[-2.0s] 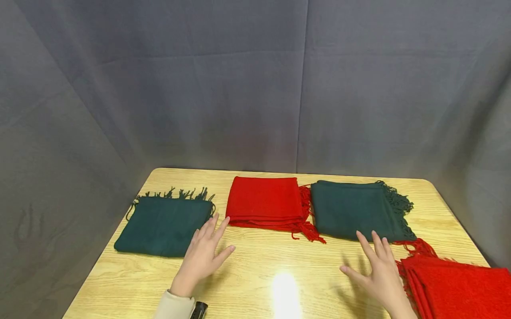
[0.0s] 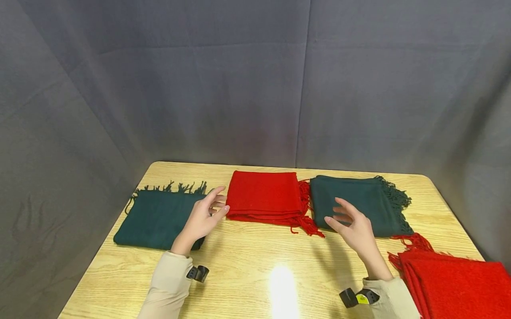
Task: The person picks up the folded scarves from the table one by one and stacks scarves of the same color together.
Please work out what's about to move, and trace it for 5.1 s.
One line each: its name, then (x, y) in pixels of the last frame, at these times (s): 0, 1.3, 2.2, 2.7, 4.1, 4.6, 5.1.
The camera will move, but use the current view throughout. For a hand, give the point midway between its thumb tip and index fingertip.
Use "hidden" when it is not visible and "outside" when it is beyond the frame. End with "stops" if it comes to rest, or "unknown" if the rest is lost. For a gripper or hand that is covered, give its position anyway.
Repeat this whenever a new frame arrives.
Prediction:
left hand: (230, 195) (226, 189) (228, 184) (229, 183) (237, 184) (238, 183) (241, 183)
right hand: (327, 205) (314, 195) (309, 188) (306, 185) (290, 185) (288, 183) (284, 184)

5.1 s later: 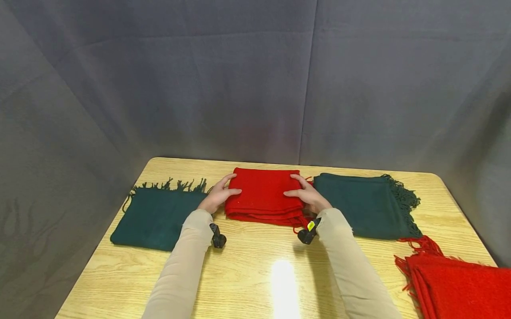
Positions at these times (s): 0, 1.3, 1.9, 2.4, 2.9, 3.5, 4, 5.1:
right hand: (286, 183) (289, 186) (289, 184) (289, 183) (290, 181) (292, 180) (295, 180) (299, 181)

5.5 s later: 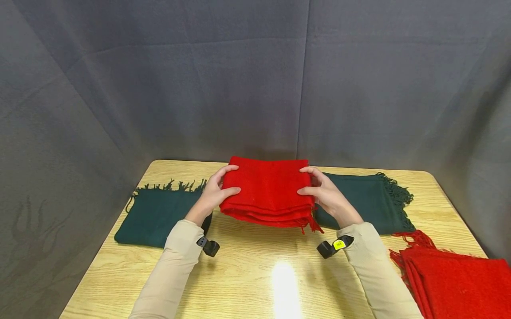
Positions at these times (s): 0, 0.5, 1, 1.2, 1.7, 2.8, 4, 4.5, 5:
folded red scarf with fringe: (268, 191) (270, 194) (272, 198) (272, 200) (273, 205) (276, 216) (277, 239) (278, 252) (278, 260)
left hand: (241, 177) (242, 180) (243, 185) (242, 187) (242, 191) (243, 203) (244, 226) (246, 236) (246, 243)
right hand: (297, 180) (300, 183) (304, 187) (305, 189) (307, 194) (311, 206) (313, 230) (312, 241) (308, 248)

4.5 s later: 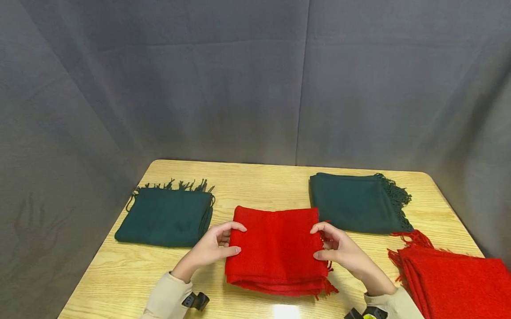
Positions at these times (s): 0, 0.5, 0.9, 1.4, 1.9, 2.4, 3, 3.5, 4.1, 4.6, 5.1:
folded red scarf with fringe: (277, 250) (277, 258) (276, 261) stops
left hand: (246, 235) (245, 242) (246, 245) (243, 245) (233, 244) (240, 240) (257, 230) (272, 229) (295, 233) (304, 235) (309, 238)
right hand: (311, 240) (307, 247) (305, 251) (306, 252) (315, 250) (329, 252) (345, 245) (364, 241) (385, 242) (398, 242) (418, 245)

